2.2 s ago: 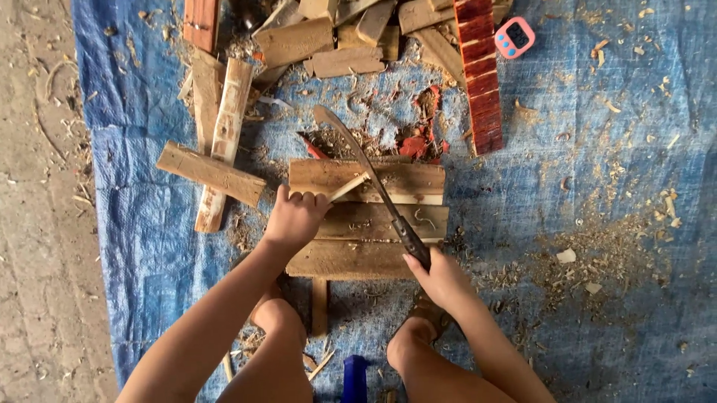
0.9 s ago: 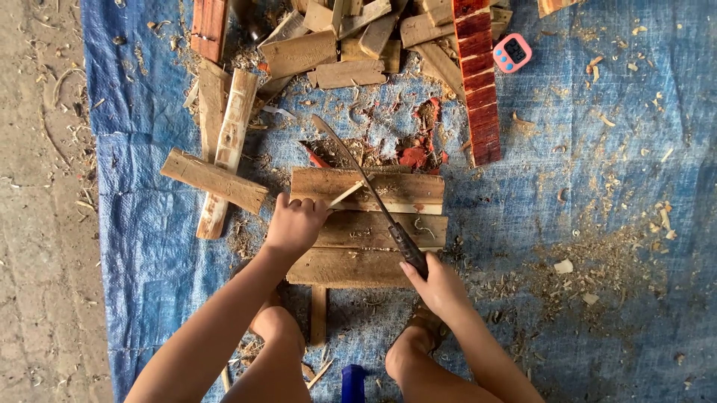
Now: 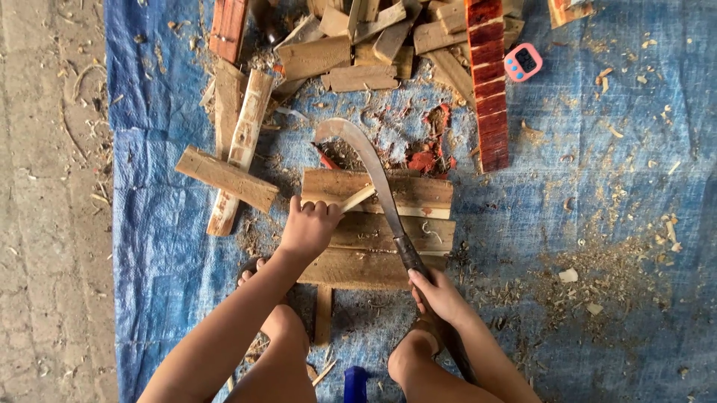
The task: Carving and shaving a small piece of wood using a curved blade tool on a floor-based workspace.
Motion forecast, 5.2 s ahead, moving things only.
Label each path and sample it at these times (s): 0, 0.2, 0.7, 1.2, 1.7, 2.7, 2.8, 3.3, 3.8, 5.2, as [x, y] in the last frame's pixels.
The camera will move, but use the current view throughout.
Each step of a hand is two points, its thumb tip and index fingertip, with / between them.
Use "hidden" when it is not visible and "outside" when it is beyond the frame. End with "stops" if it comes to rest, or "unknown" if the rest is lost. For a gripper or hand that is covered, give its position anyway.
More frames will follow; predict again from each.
curved billhook knife with long dark handle: [399, 234] [399, 231] [399, 225] [405, 224] [409, 194] [420, 199] [423, 196] [410, 215] [396, 217] [421, 217]
thin pale wooden stick: [352, 201] [353, 196] [353, 189] [353, 188] [342, 185] [337, 178] [341, 180] [345, 183] [342, 186] [348, 182]
left hand: [333, 213]/[327, 218] [334, 210]/[328, 207] [334, 205]/[328, 201] [334, 204]/[328, 198] [328, 206]/[314, 216] [324, 197]/[314, 199] [325, 201]/[317, 194] stops
right hand: [411, 271]/[411, 287] [411, 270]/[411, 281] [410, 263]/[410, 275] [416, 269]/[420, 277] [432, 249]/[447, 226] [442, 255]/[446, 234] [439, 252]/[453, 231] [421, 278]/[424, 270] [410, 269]/[423, 270] [427, 274]/[428, 261]

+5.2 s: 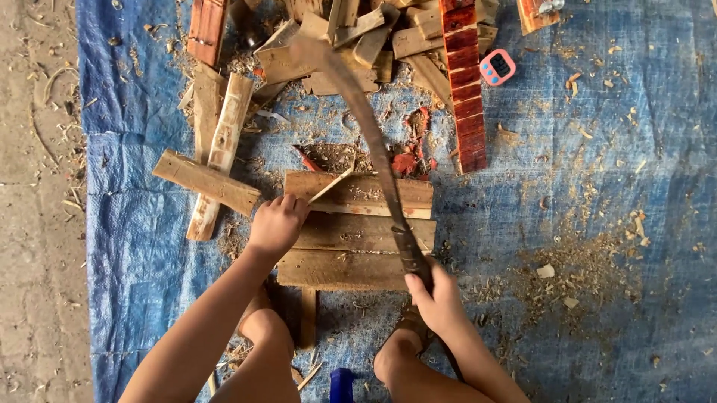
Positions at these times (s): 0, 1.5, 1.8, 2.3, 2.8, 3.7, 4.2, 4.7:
curved billhook knife with long dark handle: [400, 223] [395, 223] [384, 225] [381, 232] [384, 230] [382, 226] [399, 218] [386, 232]
left hand: [305, 207]/[299, 203] [299, 211]/[300, 213] [306, 213]/[307, 214] stops
right hand: [408, 280]/[409, 267] [402, 264]/[412, 271] [398, 264]/[412, 281] [396, 267]/[397, 289] [403, 269]/[418, 280] [400, 264]/[415, 273] [407, 264]/[418, 265] [402, 270]/[417, 280]

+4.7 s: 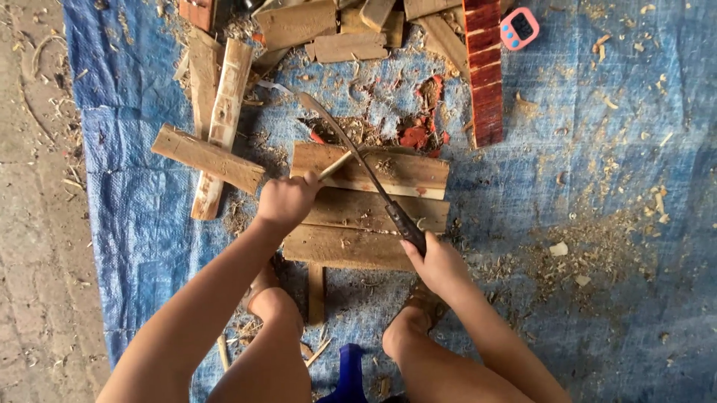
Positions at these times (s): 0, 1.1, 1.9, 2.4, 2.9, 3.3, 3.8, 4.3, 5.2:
curved billhook knife with long dark handle: [390, 203] [391, 202] [396, 205] [387, 211] [437, 199] [392, 206] [393, 212] [391, 199] [395, 210]
left hand: [310, 182]/[304, 188] [312, 184]/[308, 190] [309, 187]/[309, 190] [306, 187]/[308, 192] [307, 193]/[309, 194] [309, 191]/[309, 197] [322, 199]/[309, 196] [310, 193]/[308, 196] [307, 194]/[309, 197]
right hand: [406, 242]/[421, 252] [405, 240]/[415, 261] [409, 246]/[424, 258] [409, 240]/[402, 267] [429, 240]/[436, 232] [407, 239]/[420, 257] [417, 242]/[406, 267] [405, 243]/[423, 252] [407, 248]/[426, 258]

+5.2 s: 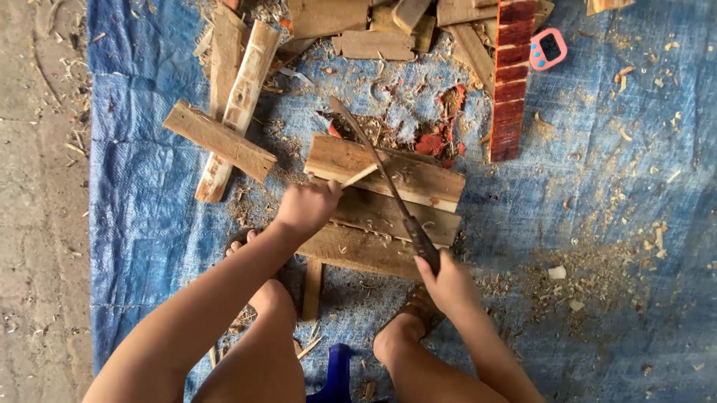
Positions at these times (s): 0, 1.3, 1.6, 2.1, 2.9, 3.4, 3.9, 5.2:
curved billhook knife with long dark handle: [408, 217] [416, 215] [411, 208] [427, 209] [432, 209] [401, 216] [423, 209] [425, 208]
left hand: [323, 192]/[324, 195] [333, 206]/[333, 212] [333, 203]/[332, 212] [314, 187]/[317, 190] [314, 187]/[316, 189] [316, 186]/[317, 189] [316, 186]/[316, 189] [323, 185]/[320, 188]
right hand: [417, 257]/[434, 269] [428, 247]/[452, 234] [426, 255]/[440, 242] [430, 256]/[428, 260] [429, 260]/[445, 251] [414, 259]/[415, 271] [437, 259]/[426, 265] [442, 258]/[440, 258]

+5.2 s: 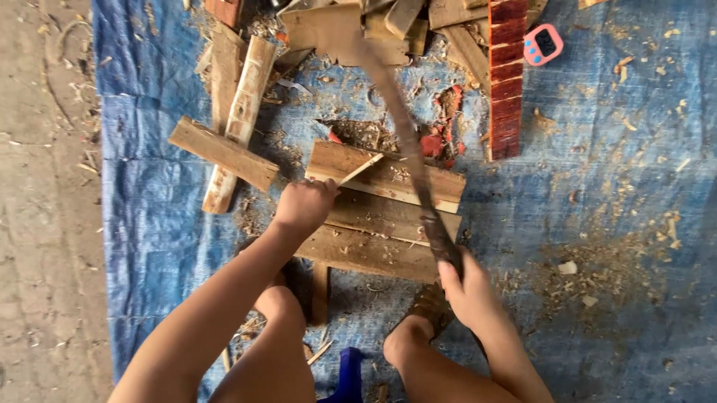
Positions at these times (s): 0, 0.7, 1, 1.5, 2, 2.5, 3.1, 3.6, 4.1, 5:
curved billhook knife with long dark handle: [428, 209] [404, 217] [431, 216] [401, 208] [402, 210] [409, 210] [410, 206] [409, 213] [437, 211] [408, 211]
right hand: [447, 259]/[446, 259] [422, 254]/[425, 274] [439, 260]/[446, 255] [416, 249]/[427, 264] [415, 252]/[428, 262] [420, 248]/[447, 238] [427, 251]/[431, 265] [428, 257]/[437, 263] [450, 269]/[451, 258] [424, 255]/[450, 243]

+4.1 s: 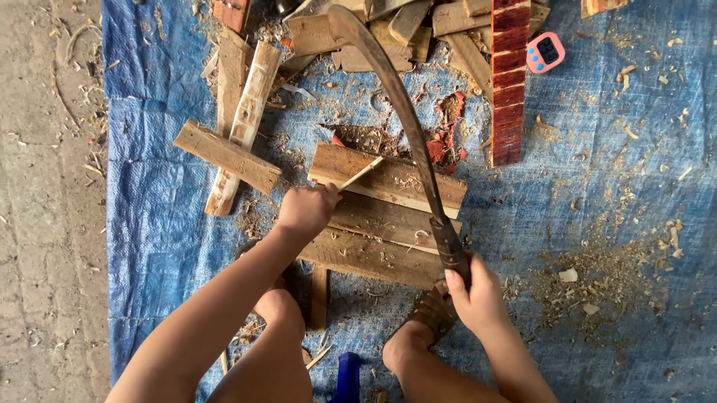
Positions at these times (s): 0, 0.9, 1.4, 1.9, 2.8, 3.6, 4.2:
curved billhook knife with long dark handle: [438, 216] [409, 215] [432, 217] [404, 226] stops
left hand: [329, 192]/[323, 196] [323, 200]/[323, 203] [335, 193]/[323, 201] [324, 197]/[323, 199] [322, 195]/[323, 196] [335, 224]/[332, 231] [326, 204]/[327, 210]
right hand: [450, 274]/[452, 263] [424, 259]/[450, 248] [440, 271]/[445, 260] [423, 255]/[421, 296] [420, 260]/[436, 270] [413, 266]/[440, 262] [414, 263]/[428, 276]

